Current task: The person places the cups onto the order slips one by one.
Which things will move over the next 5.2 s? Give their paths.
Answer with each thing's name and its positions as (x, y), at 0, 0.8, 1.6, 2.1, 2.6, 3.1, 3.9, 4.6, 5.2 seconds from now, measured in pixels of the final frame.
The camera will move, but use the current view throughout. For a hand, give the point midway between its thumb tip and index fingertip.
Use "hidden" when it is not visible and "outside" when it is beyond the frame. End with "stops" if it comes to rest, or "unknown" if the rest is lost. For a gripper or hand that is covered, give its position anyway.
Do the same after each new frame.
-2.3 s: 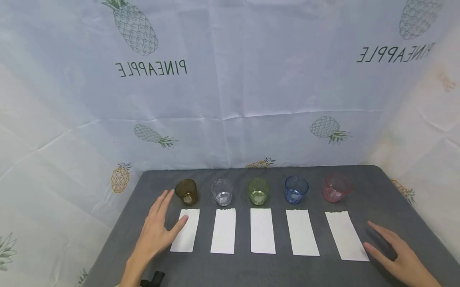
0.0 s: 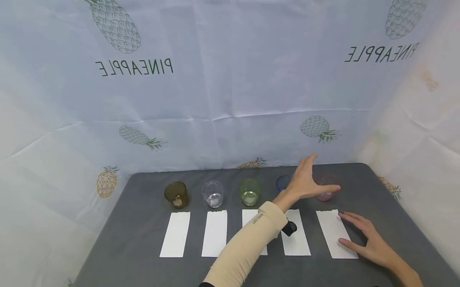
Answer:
pink glass cup: (327, 187) (327, 187) (327, 187) (328, 186) (328, 186) (329, 185) (336, 189) (337, 196) (341, 205)
left hand: (330, 170) (336, 180) (334, 185) (330, 184) (330, 185) (330, 186) (341, 190) (342, 199) (347, 206)

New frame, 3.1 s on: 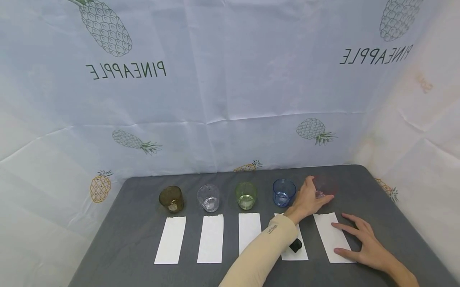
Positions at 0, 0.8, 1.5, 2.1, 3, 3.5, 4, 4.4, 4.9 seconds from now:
pink glass cup: (326, 187) (333, 192) (334, 200) (338, 208) (341, 222) (342, 227) stops
left hand: (326, 188) (338, 193) (338, 202) (344, 209) (346, 224) (346, 229) (346, 230) (347, 230) (343, 224)

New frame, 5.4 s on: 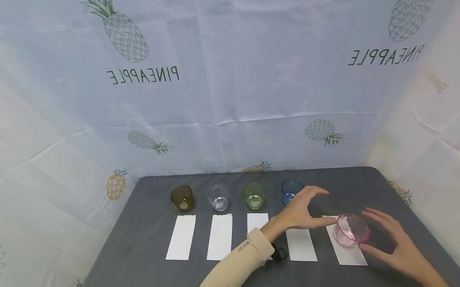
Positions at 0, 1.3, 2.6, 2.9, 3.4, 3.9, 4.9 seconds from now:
left hand: (334, 208) (300, 184) (298, 187) (298, 188) (297, 190) (297, 190) (301, 194)
right hand: (366, 235) (312, 236) (302, 241) stops

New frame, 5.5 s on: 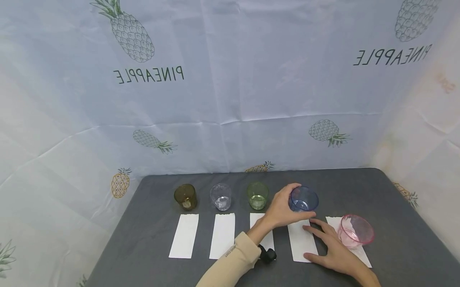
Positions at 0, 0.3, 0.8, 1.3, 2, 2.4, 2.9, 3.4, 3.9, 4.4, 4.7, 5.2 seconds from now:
blue glass cup: (303, 200) (307, 205) (310, 215) (308, 221) (306, 228) stops
left hand: (309, 201) (314, 206) (316, 217) (315, 225) (312, 231) (313, 232) (311, 231) (311, 231) (311, 229) (287, 211) (266, 194) (257, 190)
right hand: (305, 246) (306, 246) (307, 246) (306, 247) (306, 245) (307, 245) (308, 244) (307, 242) (313, 234) (311, 238) (285, 236) (261, 237)

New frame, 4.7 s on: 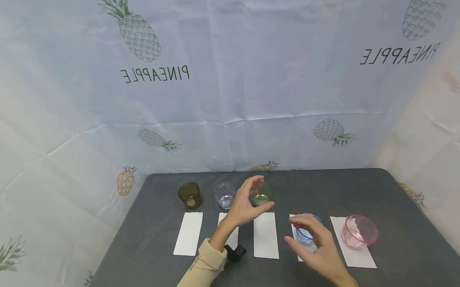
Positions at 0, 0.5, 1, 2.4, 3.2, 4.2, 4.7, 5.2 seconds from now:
green glass cup: (262, 195) (262, 195) (262, 195) (262, 194) (261, 194) (263, 196) (266, 200) (266, 208)
left hand: (270, 193) (262, 189) (261, 190) (263, 193) (263, 193) (266, 194) (270, 200) (269, 209)
right hand: (290, 235) (265, 236) stops

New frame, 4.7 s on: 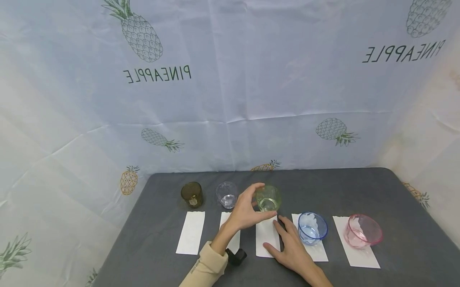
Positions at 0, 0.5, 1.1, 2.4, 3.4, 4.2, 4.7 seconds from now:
green glass cup: (268, 199) (268, 208) (268, 217) (267, 221) stops
left hand: (272, 200) (271, 209) (272, 219) (270, 223) (269, 222) (237, 202) (220, 191)
right hand: (269, 236) (269, 235) (267, 236) (268, 235) (271, 230) (259, 226) (238, 227)

